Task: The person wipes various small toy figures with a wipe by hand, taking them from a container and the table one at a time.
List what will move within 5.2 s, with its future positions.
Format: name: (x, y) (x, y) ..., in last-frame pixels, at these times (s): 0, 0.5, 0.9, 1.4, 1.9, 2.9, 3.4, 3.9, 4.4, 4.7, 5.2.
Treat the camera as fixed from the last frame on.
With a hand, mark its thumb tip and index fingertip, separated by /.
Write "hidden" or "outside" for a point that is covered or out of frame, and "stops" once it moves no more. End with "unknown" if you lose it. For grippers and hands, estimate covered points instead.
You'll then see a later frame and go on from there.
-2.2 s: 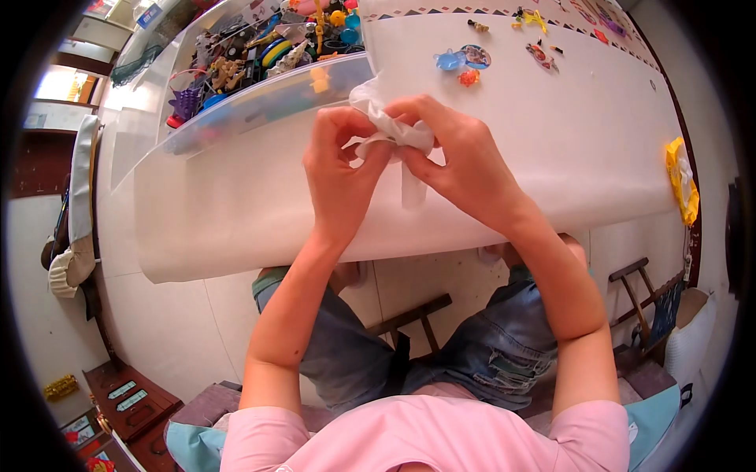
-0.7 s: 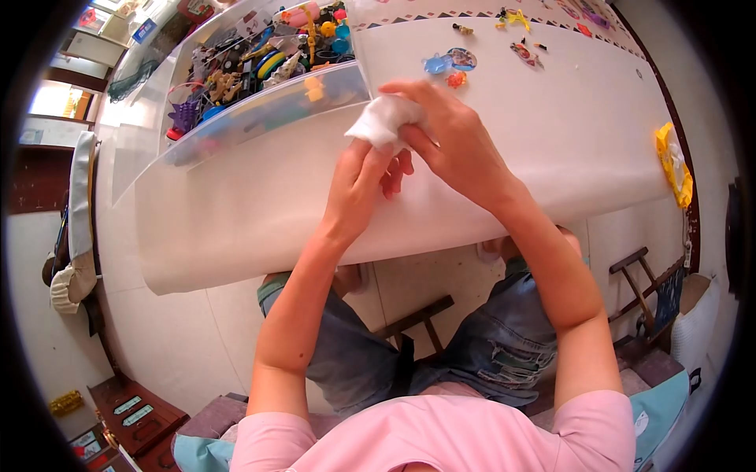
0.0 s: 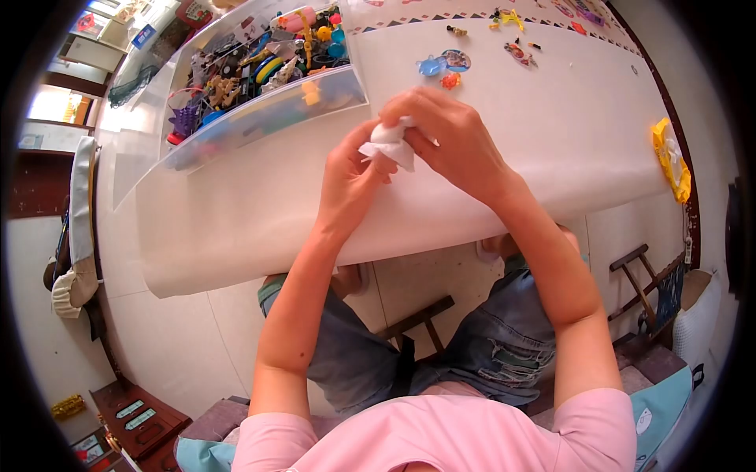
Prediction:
white wet wipe: (391, 140) (385, 135) (404, 136) (405, 141) (407, 130) (412, 133) (415, 115) (400, 119) (390, 129) (398, 135) (388, 142)
small cream-colored round toy: hidden hidden (385, 133) (387, 136) (380, 123) (390, 124) (387, 134) (376, 125) (361, 121) hidden hidden
left hand: (394, 146)/(395, 127) (398, 150)/(386, 113) (395, 149)/(390, 119) (394, 149)/(391, 128) (388, 141)/(379, 113) (397, 144)/(384, 114) (372, 134)/(408, 138) (393, 144)/(396, 126) (375, 137)/(387, 124) (394, 145)/(412, 142) (388, 147)/(409, 149)
right hand: (404, 127)/(387, 112) (399, 128)/(400, 111) (400, 130)/(397, 109) (408, 128)/(402, 113) (402, 131)/(401, 111) (403, 117)/(400, 111) (408, 119)/(406, 108) (392, 124)/(390, 110) (391, 125)/(382, 109) (393, 119)/(384, 106) (385, 132)/(373, 118)

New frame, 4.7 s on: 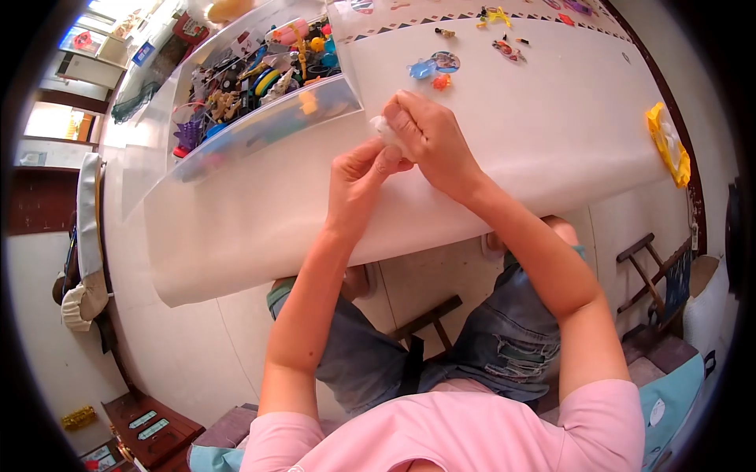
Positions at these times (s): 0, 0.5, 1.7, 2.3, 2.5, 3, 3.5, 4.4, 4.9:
white wet wipe: (389, 137) (379, 144) (369, 118) (370, 130) (384, 128) (378, 153) (374, 158) (361, 131) (373, 140)
small cream-colored round toy: hidden hidden hidden hidden (363, 135) (359, 129) (362, 130) (344, 132) (356, 136)
left hand: (385, 147)/(402, 142) (379, 149)/(399, 150) (367, 145)/(381, 129) (344, 136)/(368, 123) (346, 134)/(371, 123) (342, 130)/(365, 114) (349, 133)/(382, 119) (347, 130)/(350, 116) (362, 136)/(363, 125)
right hand: (382, 122)/(374, 110) (375, 134)/(364, 122) (363, 143)/(354, 116) (383, 111)/(380, 105) (387, 111)/(387, 107) (385, 139)/(382, 130) (385, 142)/(375, 128) (376, 154)/(359, 137) (369, 142)/(363, 156)

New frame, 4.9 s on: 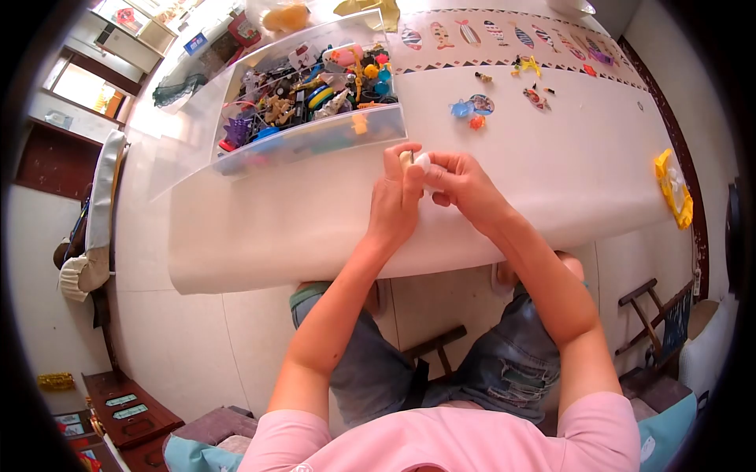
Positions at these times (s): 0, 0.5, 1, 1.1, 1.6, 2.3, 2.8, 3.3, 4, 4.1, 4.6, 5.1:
white wet wipe: (423, 165) (430, 178) (446, 201) (456, 196) (465, 184) (504, 172) (492, 125) (431, 139) (456, 134) (455, 133) (452, 121) (439, 129)
small cream-colored round toy: (406, 159) (406, 178) (420, 175) hidden hidden hidden hidden hidden hidden hidden hidden hidden
small blue toy turtle: (462, 109) (462, 109) (462, 109) (462, 109) (462, 109) (463, 104) (457, 152) (429, 166) (447, 154) (438, 154) (436, 150) (451, 178)
left hand: (414, 160)/(412, 151) (419, 179)/(413, 168) (402, 176)/(408, 140) (350, 93)/(347, 71) (347, 15)/(337, 23) (465, 112)/(460, 92) (446, 148)/(461, 141) (416, 156)/(434, 164) (439, 157)/(438, 143) (438, 155)/(434, 143) (424, 146)/(426, 142) (425, 146)/(425, 137)
right hand: (420, 166)/(411, 177) (428, 187)/(420, 177) (452, 202)/(435, 208) (464, 193)/(445, 198) (473, 186)/(453, 186) (515, 180)/(497, 179) (497, 131)/(489, 113) (430, 146)/(432, 137) (451, 132)/(445, 128) (447, 131)/(440, 124) (447, 129)/(438, 117) (438, 130)/(434, 127)

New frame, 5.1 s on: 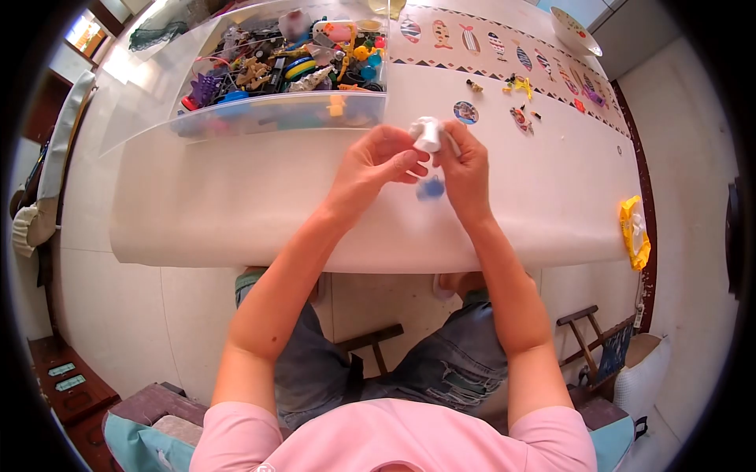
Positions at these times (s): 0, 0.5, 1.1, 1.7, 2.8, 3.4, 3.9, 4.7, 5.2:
white wet wipe: (429, 135) (454, 124) (402, 143) (397, 148) (416, 157) (409, 162) (412, 162) (410, 168) (415, 169)
small blue toy turtle: (431, 188) (427, 205) hidden hidden hidden (407, 139) (407, 136) (426, 127) (433, 122)
left hand: (412, 149)/(412, 140) (428, 209)/(437, 192) (396, 145)/(403, 133) (392, 142)/(398, 141) (409, 151)/(412, 148) (399, 139)/(400, 131) (401, 140)/(405, 134) (384, 127)/(401, 133) (373, 122)/(390, 118)
right hand: (428, 136)/(423, 131) (454, 126)/(447, 129) (409, 147)/(412, 128) (406, 147)/(409, 131) (426, 133)/(426, 142) (423, 137)/(420, 139) (415, 139)/(417, 137) (437, 119)/(416, 123) (426, 133)/(416, 116)

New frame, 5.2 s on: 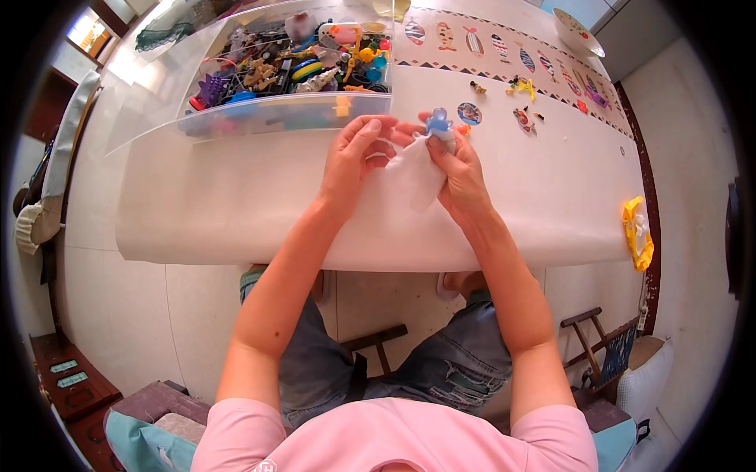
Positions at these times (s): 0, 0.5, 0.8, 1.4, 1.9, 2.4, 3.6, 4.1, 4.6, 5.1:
white wet wipe: (421, 169) (421, 168) (426, 170) (419, 167) (430, 163) (439, 151) (425, 165) (439, 189) (433, 167) (438, 160)
small blue toy turtle: (438, 123) (410, 136) (415, 142) (409, 133) (408, 140) (414, 154) (409, 147) (420, 148) stops
left hand: (380, 123)/(396, 119) (406, 143)/(405, 120) (408, 148)/(413, 134) (403, 144)/(400, 124) (404, 146)/(405, 130) (411, 159)/(415, 146) (412, 156)/(398, 130) (411, 153)/(397, 126) (414, 154)/(415, 132) (399, 139)/(416, 132)
right hand: (431, 134)/(421, 117) (418, 144)/(414, 137) (429, 141)/(415, 137) (421, 146)/(413, 127) (432, 150)/(433, 131) (428, 151)/(428, 140) (429, 155)/(427, 148) (445, 168)/(450, 170) (433, 145)/(427, 138) (431, 151)/(428, 132)

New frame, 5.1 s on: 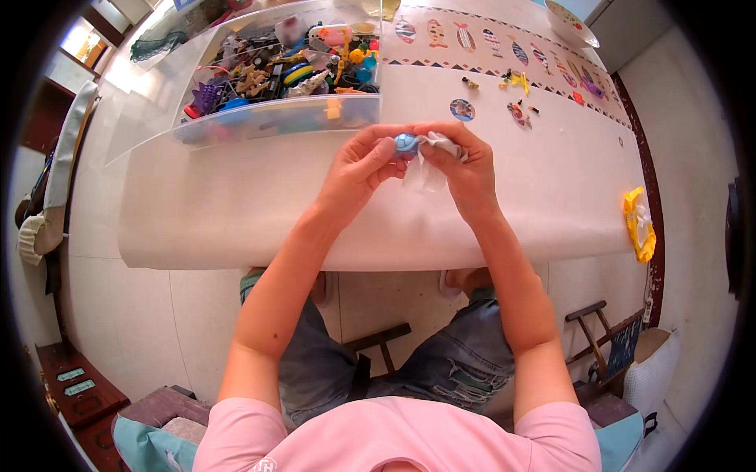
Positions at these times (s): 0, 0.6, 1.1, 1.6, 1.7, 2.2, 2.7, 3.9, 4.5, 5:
white wet wipe: (429, 158) (430, 161) (421, 160) (420, 170) (419, 175) (429, 171) (424, 183) (418, 177) (422, 180) (402, 146)
right hand: (421, 149)/(417, 130) (418, 154)/(431, 136) (422, 153)/(428, 140) (424, 154)/(426, 145) (425, 155)/(427, 147) (427, 160)/(428, 143) (424, 159)/(421, 155) (419, 150)/(422, 144) (427, 152)/(428, 148) (407, 159)/(404, 149)

